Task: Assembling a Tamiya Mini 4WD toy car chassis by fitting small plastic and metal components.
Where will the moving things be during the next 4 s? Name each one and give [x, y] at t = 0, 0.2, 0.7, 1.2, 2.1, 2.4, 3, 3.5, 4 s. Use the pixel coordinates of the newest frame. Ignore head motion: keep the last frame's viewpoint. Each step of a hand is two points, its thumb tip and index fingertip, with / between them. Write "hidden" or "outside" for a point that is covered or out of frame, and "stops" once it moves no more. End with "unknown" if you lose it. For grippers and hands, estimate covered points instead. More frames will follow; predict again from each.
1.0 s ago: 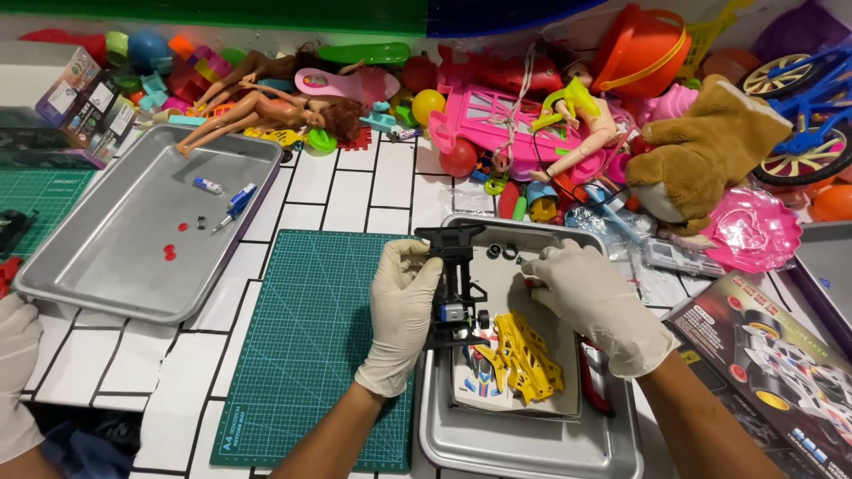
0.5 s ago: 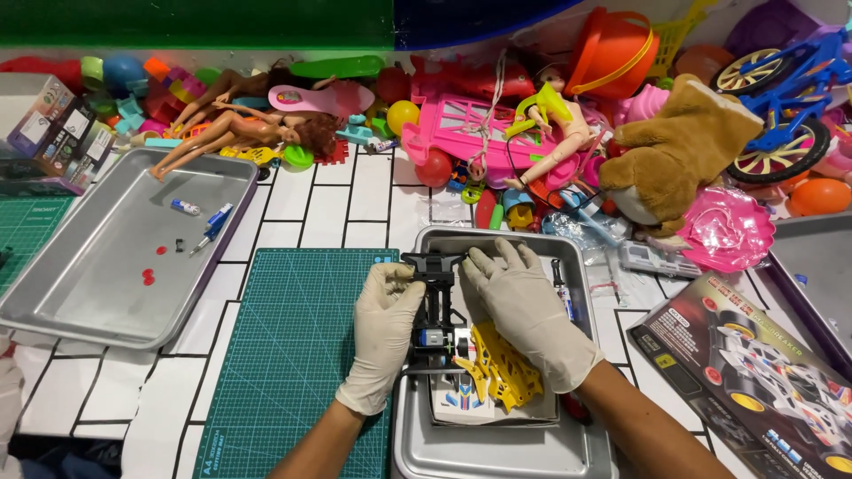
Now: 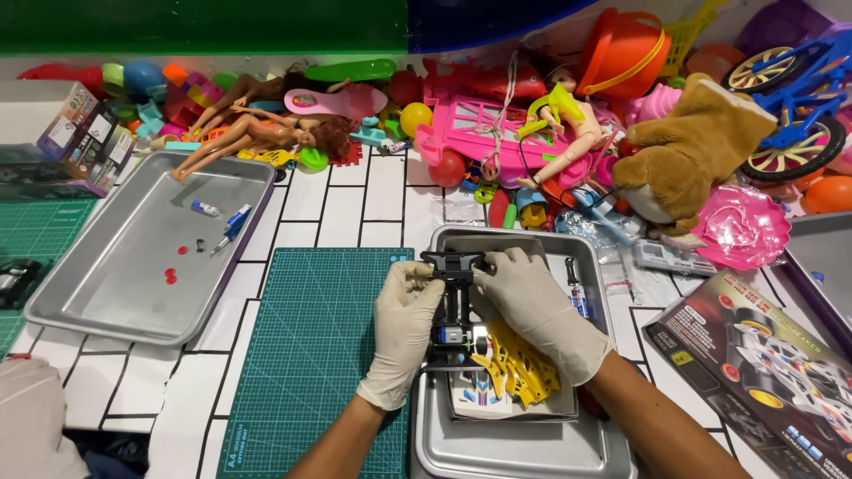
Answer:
small black plastic bushing: hidden hidden [492, 260] [483, 272] [483, 274] [485, 274] [483, 271] [485, 274] [470, 263]
left hand: [443, 282]/[429, 271] [442, 283]/[428, 273] [437, 279]/[421, 270] [444, 285]/[430, 277] [445, 282]/[429, 274] [446, 281]/[432, 272] [442, 282]/[428, 270] [445, 283]/[432, 271] [434, 275]/[412, 265]
right hand: [479, 287]/[475, 279] [494, 290]/[492, 276] [480, 269]/[483, 244] [475, 280]/[482, 260] [477, 280]/[483, 263] [480, 280]/[488, 262] [480, 276]/[483, 261] [480, 281]/[483, 268] [467, 298]/[467, 273]

